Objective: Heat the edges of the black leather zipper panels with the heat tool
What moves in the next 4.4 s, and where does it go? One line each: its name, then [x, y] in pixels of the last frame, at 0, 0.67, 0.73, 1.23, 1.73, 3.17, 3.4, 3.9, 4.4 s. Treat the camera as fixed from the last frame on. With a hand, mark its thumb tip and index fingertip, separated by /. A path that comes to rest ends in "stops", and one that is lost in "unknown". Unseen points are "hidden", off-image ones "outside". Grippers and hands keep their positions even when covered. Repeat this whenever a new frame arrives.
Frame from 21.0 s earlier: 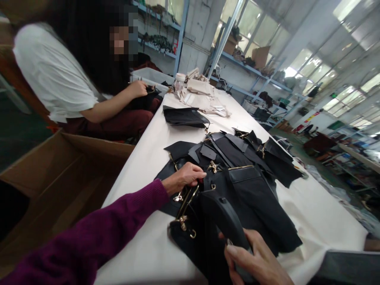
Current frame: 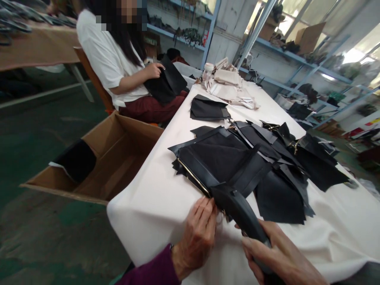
black handheld heat tool: [243, 218] [244, 213] [242, 211] [295, 233] hidden [265, 241] [296, 239] [319, 259] [301, 227]
black leather zipper panel: [218, 165] [213, 165] [213, 163] [222, 165] [228, 168] [220, 166] [222, 166] [226, 163] [223, 172]
left hand: [212, 218]/[220, 205] [212, 218]/[219, 206] [212, 219]/[219, 205] [219, 201]/[222, 196] [229, 218]/[240, 206] [222, 208]/[223, 206] [225, 208]/[231, 201] [240, 195]/[231, 197] [243, 157]/[221, 170]
right hand: [241, 237]/[250, 255] [238, 227]/[245, 240] [237, 225]/[244, 238] [290, 249]/[300, 284] unknown

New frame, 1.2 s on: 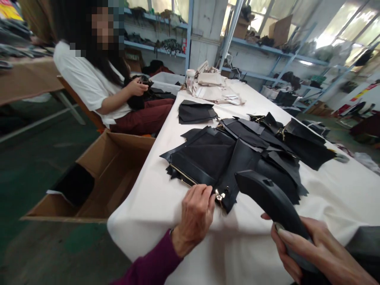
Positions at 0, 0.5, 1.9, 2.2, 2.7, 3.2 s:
black handheld heat tool: [278, 210] hidden [259, 224] [282, 216] [302, 229] [278, 203]
left hand: [213, 196]/[215, 191] [225, 211]/[233, 197] [218, 202]/[219, 201] [221, 202]/[226, 195] [230, 186]/[223, 190] [222, 151]/[206, 166]

